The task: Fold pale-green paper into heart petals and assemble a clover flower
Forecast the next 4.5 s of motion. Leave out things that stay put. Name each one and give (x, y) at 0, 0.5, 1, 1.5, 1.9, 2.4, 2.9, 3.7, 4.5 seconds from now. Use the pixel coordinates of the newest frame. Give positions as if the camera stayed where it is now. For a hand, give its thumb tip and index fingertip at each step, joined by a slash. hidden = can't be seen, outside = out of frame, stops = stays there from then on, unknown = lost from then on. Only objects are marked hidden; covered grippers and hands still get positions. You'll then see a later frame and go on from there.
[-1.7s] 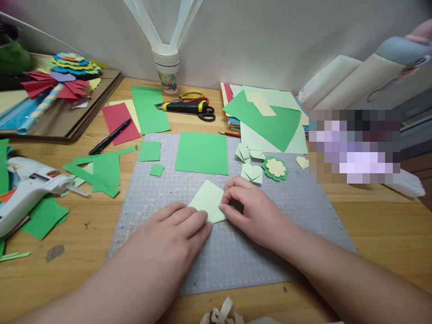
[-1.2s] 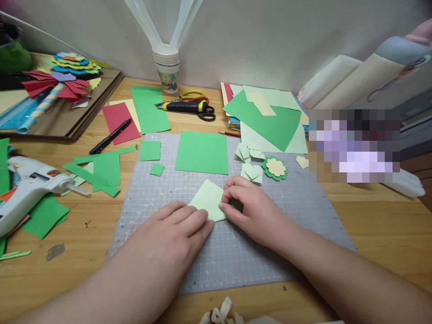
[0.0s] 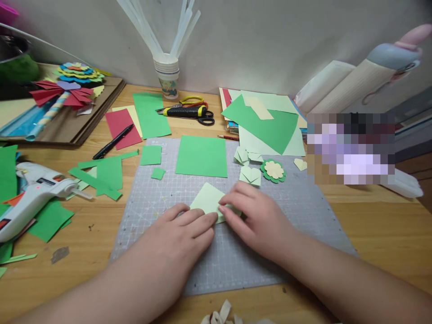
pale-green folded origami paper: (209, 201) (212, 202) (214, 204) (216, 205) (217, 204) (217, 210) (212, 203) (221, 202) (207, 209)
left hand: (198, 253)/(215, 240) (198, 250)/(219, 236) (200, 250)/(221, 236) (206, 239)/(206, 240) (208, 226)/(208, 230) (206, 222)/(219, 211) (205, 217)/(210, 223) (217, 223)/(214, 227) (204, 233)/(200, 240)
right hand: (225, 209)/(221, 212) (230, 219)/(222, 203) (236, 238)/(227, 219) (245, 238)/(235, 221) (227, 223)/(229, 216) (229, 209)/(222, 202) (230, 212)/(240, 251) (221, 213)/(222, 226) (228, 232)/(214, 233)

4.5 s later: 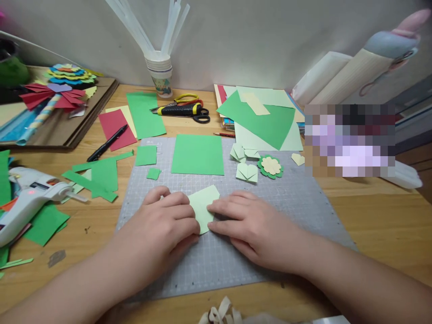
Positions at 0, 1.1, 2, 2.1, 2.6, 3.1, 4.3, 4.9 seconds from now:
left hand: (199, 232)/(196, 239) (198, 211)/(190, 215) (198, 210)/(191, 214) (198, 210)/(192, 213) (197, 209)/(191, 214) (198, 209)/(192, 214) (198, 209)/(193, 212) (194, 203)/(196, 199)
right hand: (224, 230)/(210, 232) (228, 228)/(213, 237) (226, 234)/(209, 231) (227, 235)/(209, 234) (226, 238)/(206, 230) (227, 238)/(209, 232) (225, 240)/(205, 229) (211, 232)/(188, 221)

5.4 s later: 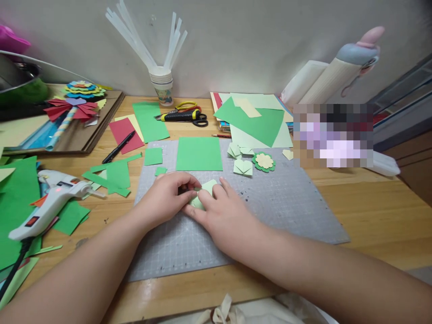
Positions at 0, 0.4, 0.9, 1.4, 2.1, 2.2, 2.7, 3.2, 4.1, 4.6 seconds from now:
pale-green folded origami paper: (201, 192) (204, 197) (207, 196) (205, 184) (211, 208) (212, 216) (207, 193) (207, 198) stops
left hand: (196, 191)/(200, 192) (197, 191)/(201, 193) (201, 201)/(196, 202) (202, 192)/(196, 195) (200, 192)/(194, 193) (198, 191)/(199, 191) (193, 195)/(198, 202) (201, 208)/(200, 215) (204, 207)/(200, 211) (204, 197)/(197, 206)
right hand: (205, 216)/(187, 207) (225, 227)/(203, 217) (221, 193)/(217, 196) (207, 189)/(210, 203) (213, 197)/(224, 209) (213, 204)/(223, 214) (219, 197)/(217, 204) (217, 208)/(217, 212) (217, 204)/(218, 208) (216, 197)/(222, 204)

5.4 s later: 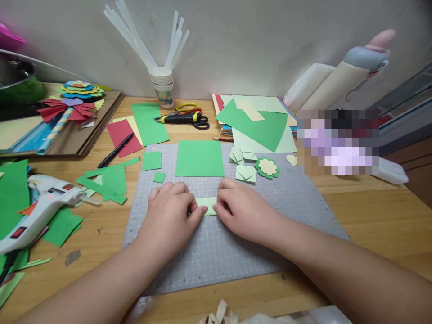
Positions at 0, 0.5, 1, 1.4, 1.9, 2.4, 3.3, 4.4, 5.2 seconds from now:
pale-green folded origami paper: (207, 205) (207, 208) (210, 207) (209, 208) (208, 208) (208, 207) (210, 220) (209, 229) (208, 222)
left hand: (203, 206)/(193, 217) (200, 202)/(210, 206) (200, 201)/(210, 206) (196, 199)/(210, 205) (195, 199)/(210, 205) (203, 215)/(212, 205) (202, 207)/(200, 214) (208, 215)/(202, 224) (204, 207)/(199, 216)
right hand: (217, 203)/(224, 212) (218, 203)/(219, 209) (210, 228)/(206, 218) (196, 252)/(192, 227) (218, 233)/(211, 213) (215, 213)/(219, 207) (213, 217)/(219, 226) (209, 223)/(217, 233) (210, 214)/(210, 219)

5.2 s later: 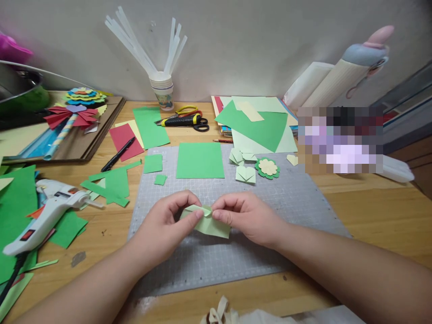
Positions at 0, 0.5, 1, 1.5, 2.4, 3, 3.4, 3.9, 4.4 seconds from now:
pale-green folded origami paper: (208, 223) (210, 225) (213, 230) (212, 218) (212, 220) (210, 227) (209, 231) (208, 236) (213, 235)
left hand: (203, 209)/(200, 218) (204, 213)/(200, 219) (209, 216)/(204, 224) (202, 207)/(197, 215) (208, 216)/(212, 211) (209, 218)/(207, 225) (209, 219)/(206, 230) (207, 214)/(207, 230) (211, 228)/(207, 233)
right hand: (210, 215)/(210, 220) (209, 216)/(214, 224) (207, 227)/(220, 226) (217, 202)/(221, 217) (215, 206)/(218, 214) (215, 215)/(217, 224) (215, 217)/(220, 226) (213, 215)/(221, 223) (214, 222)/(223, 230)

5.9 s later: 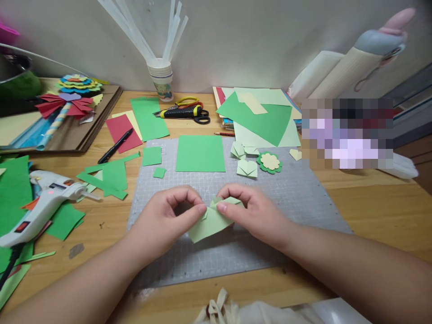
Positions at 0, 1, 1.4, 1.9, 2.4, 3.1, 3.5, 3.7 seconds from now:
pale-green folded origami paper: (212, 221) (226, 208) (231, 204) (231, 206) (231, 210) (230, 213) (228, 215) (226, 217)
left hand: (206, 204)/(201, 215) (216, 208)/(209, 212) (214, 209)/(217, 210) (214, 213)/(215, 214) (217, 213)/(213, 217) (218, 211)/(210, 220) (214, 211)/(206, 223) (217, 215)/(207, 223)
right hand: (216, 204)/(220, 211) (210, 211)/(213, 213) (216, 200)/(225, 211) (216, 204)/(222, 214) (215, 209)/(219, 216) (213, 211)/(217, 217) (215, 224)/(216, 223) (215, 225)/(218, 223)

